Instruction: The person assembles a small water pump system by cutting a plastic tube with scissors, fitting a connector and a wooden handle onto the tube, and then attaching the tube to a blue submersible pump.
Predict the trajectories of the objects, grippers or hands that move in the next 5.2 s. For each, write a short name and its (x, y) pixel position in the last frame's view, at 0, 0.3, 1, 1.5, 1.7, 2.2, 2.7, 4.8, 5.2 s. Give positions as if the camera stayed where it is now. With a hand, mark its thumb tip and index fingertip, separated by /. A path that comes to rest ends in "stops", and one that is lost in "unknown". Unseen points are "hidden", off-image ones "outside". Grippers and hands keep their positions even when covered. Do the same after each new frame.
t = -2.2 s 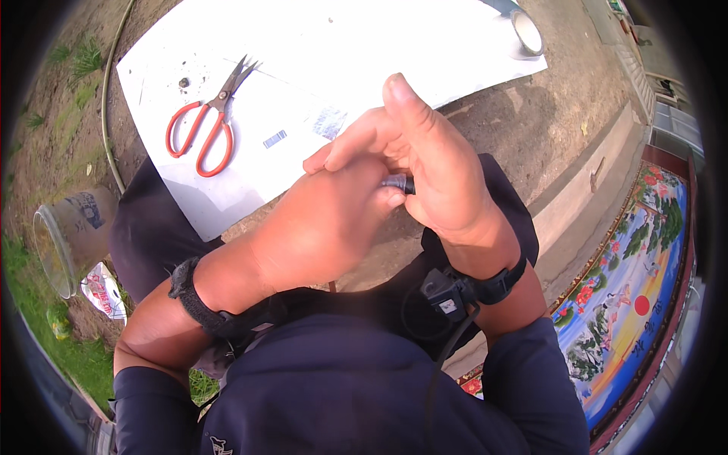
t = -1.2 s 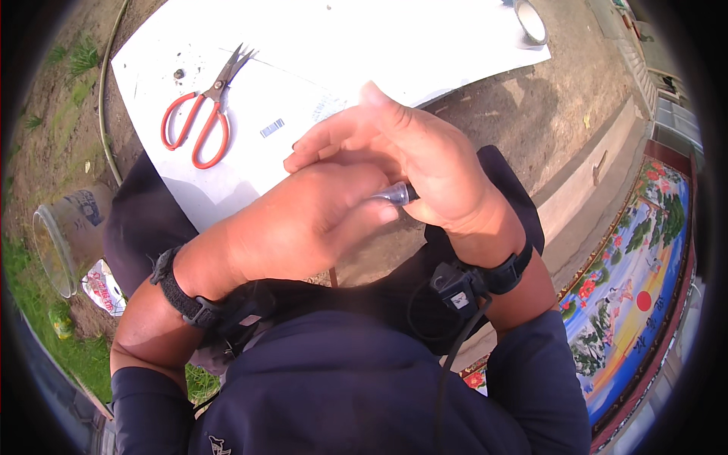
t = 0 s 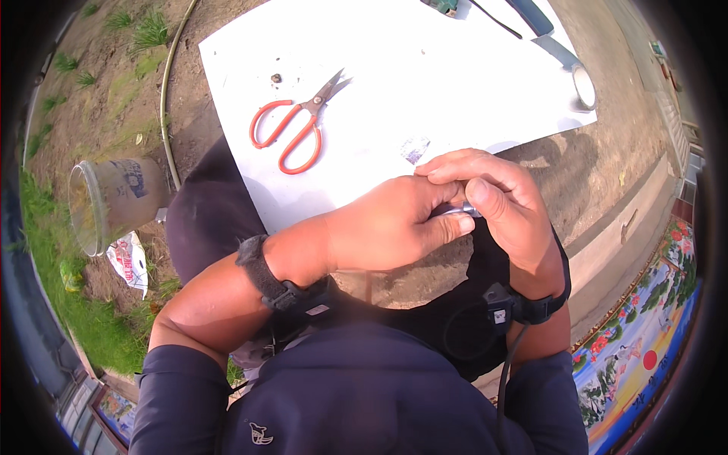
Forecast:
clear plastic tube: (450, 210) (459, 178) (466, 256) (432, 177) (386, 222) (374, 238) (372, 259) (376, 241) (382, 225)
black tube connector: (470, 208) (481, 163) hidden hidden hidden hidden hidden hidden hidden
left hand: (465, 222)/(465, 201) (460, 192)/(455, 198) (442, 180)/(422, 157) (418, 155)/(400, 155) (427, 155)/(446, 167) (408, 153)/(439, 207) (406, 170)/(436, 222) (404, 143)/(442, 191) (392, 118)/(441, 169)
right hand: (476, 180)/(438, 181) (482, 167)/(459, 155) (438, 174)/(430, 170) (422, 188)/(425, 167) (380, 240)/(379, 214) (363, 255)/(366, 221) (354, 271)/(358, 237) (375, 254)/(391, 242) (378, 240)/(390, 228)

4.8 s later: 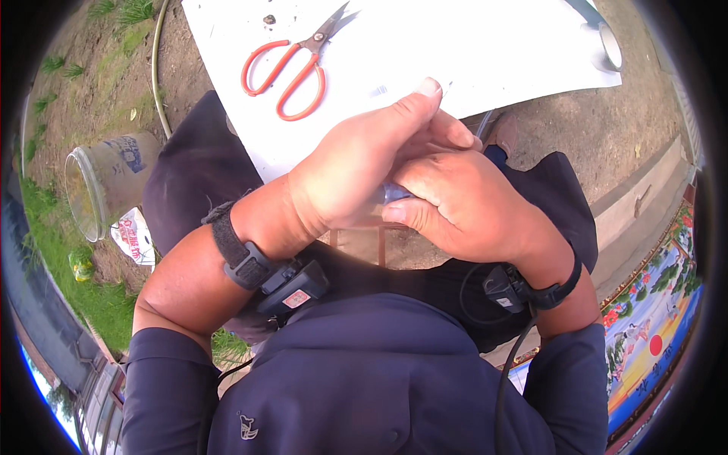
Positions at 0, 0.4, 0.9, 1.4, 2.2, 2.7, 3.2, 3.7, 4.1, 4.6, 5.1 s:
clear plastic tube: (392, 193) (398, 174) (460, 143) (478, 110) (513, 126) (518, 148) (504, 207) (507, 162) (485, 151) (485, 169) (486, 161)
black tube connector: hidden hidden (463, 78) (508, 91) (539, 109) (544, 145) (532, 204) (527, 157) (521, 146) (507, 169) (512, 159)
left hand: (424, 75)/(469, 137) (409, 46)/(467, 110) (422, 87)/(435, 78) (471, 122)/(454, 125) (512, 122)/(509, 145) (520, 158)/(514, 159) (499, 207)/(497, 224) (525, 193)/(522, 169) (481, 165)/(470, 151) (472, 184)/(456, 170) (473, 168)/(454, 164)
right hand: (392, 209)/(409, 195) (395, 192)/(408, 178) (471, 106)/(442, 96) (526, 85)/(480, 86) (572, 82)/(525, 96) (535, 105)/(456, 89) (573, 233)/(405, 124) (557, 148)/(448, 116) (516, 149)/(519, 133) (512, 175)/(497, 167) (518, 165)/(503, 156)

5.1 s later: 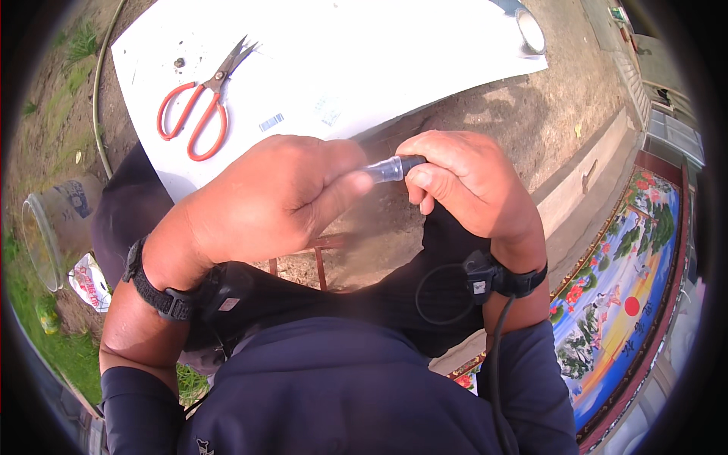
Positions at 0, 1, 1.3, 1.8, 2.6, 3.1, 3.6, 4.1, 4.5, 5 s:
clear plastic tube: (381, 172) (372, 158) (371, 152) (380, 168) (366, 162) (376, 155) (368, 163) (405, 136) (519, 250) (597, 173)
black tube connector: (412, 165) (399, 156) (395, 152) (412, 164) (391, 159) (400, 152) (391, 161) (452, 104) (666, 171) (689, 158)
left hand: (365, 182)/(351, 180) (354, 168)/(334, 173) (356, 166)/(330, 173) (364, 176)/(354, 181) (350, 166)/(333, 177) (366, 156)/(359, 159) (368, 176)/(366, 168) (376, 154)/(375, 177) (347, 159)/(346, 156) (321, 129)/(318, 148)
right hand: (417, 170)/(403, 163) (391, 167)/(409, 164) (386, 164)/(411, 163) (414, 163)/(405, 179) (383, 171)/(394, 167) (398, 161)/(406, 156) (395, 170)/(405, 164) (436, 132)/(412, 96) (673, 185)/(654, 146) unknown

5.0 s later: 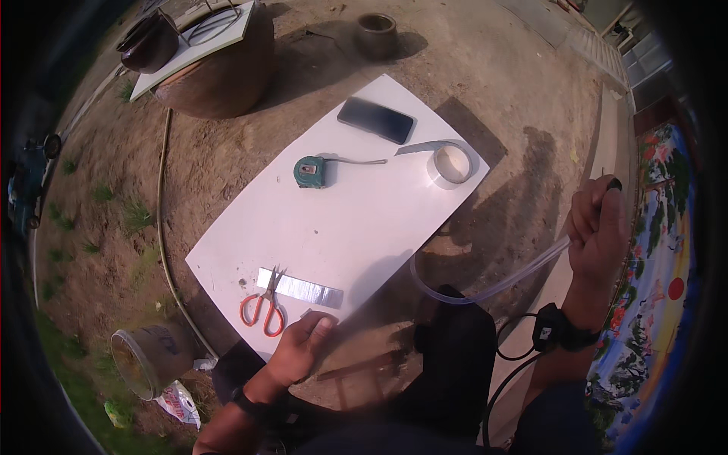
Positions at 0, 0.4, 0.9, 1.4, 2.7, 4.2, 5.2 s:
clear plastic tube: (495, 290) (616, 254) hidden hidden outside outside outside
black tube connector: (613, 187) (688, 203) hidden hidden outside outside (354, 6)
blue submersible pump: (449, 176) (449, 176) (515, 149) (544, 113) (501, 71) hidden (410, 93)
short hollow wooden handle: hidden hidden hidden hidden hidden outside (340, 14)
left hand: (328, 319)/(334, 322) (391, 331)/(388, 348) (548, 279)/(522, 305) (621, 168)/(604, 195) outside outside outside
right hand: (617, 185)/(595, 200) (695, 197)/(677, 215) unknown

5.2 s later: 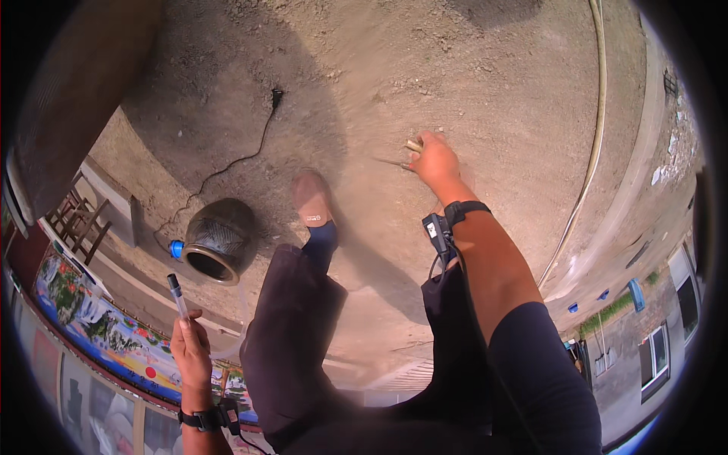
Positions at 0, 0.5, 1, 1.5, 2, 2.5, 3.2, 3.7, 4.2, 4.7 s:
clear plastic tube: (184, 313) (125, 344) (114, 432) hidden hidden hidden hidden hidden hidden hidden
black tube connector: (173, 282) (109, 322) hidden hidden hidden hidden hidden hidden hidden hidden
blue submersible pump: (176, 248) (176, 248) (150, 282) (110, 251) hidden hidden hidden hidden hidden hidden
short hollow wooden handle: (414, 146) (427, 164) hidden hidden hidden hidden hidden hidden hidden hidden
left hand: (182, 315)/(199, 312) (125, 351)/(138, 343) unknown
right hand: (416, 152)/(421, 139) (423, 161)/(429, 143) outside/(499, 454) unknown

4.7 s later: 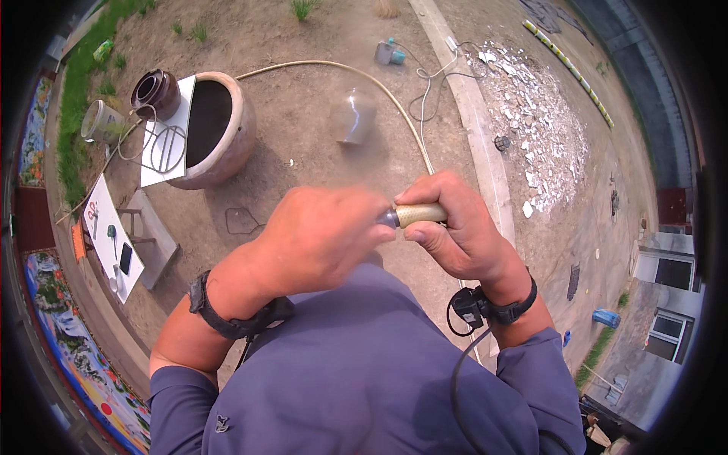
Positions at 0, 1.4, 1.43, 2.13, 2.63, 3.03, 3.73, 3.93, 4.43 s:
clear plastic tube: (382, 218) (397, 228) (394, 225) (388, 255) (387, 247) (376, 214) (343, 267) (343, 252) (343, 254)
short hollow wooden handle: (421, 214) (416, 221) (421, 216) (416, 247) (418, 240) (402, 186) (308, 267) (301, 297) (307, 306)
left hand: (380, 230)/(379, 212) (392, 233)/(389, 243) (389, 231)/(386, 246) (387, 262)/(378, 277) (388, 262)/(377, 259) (381, 225)/(382, 232) (318, 284)/(311, 257) (314, 307)/(304, 286) (321, 322)/(306, 298)
right hand: (404, 228)/(404, 195) (412, 214)/(410, 198) (408, 221)/(406, 200) (403, 273)/(408, 237) (400, 261)/(398, 233) (390, 219)/(374, 184) (340, 278)/(335, 269) (338, 298)/(337, 292) (330, 314)/(333, 302)

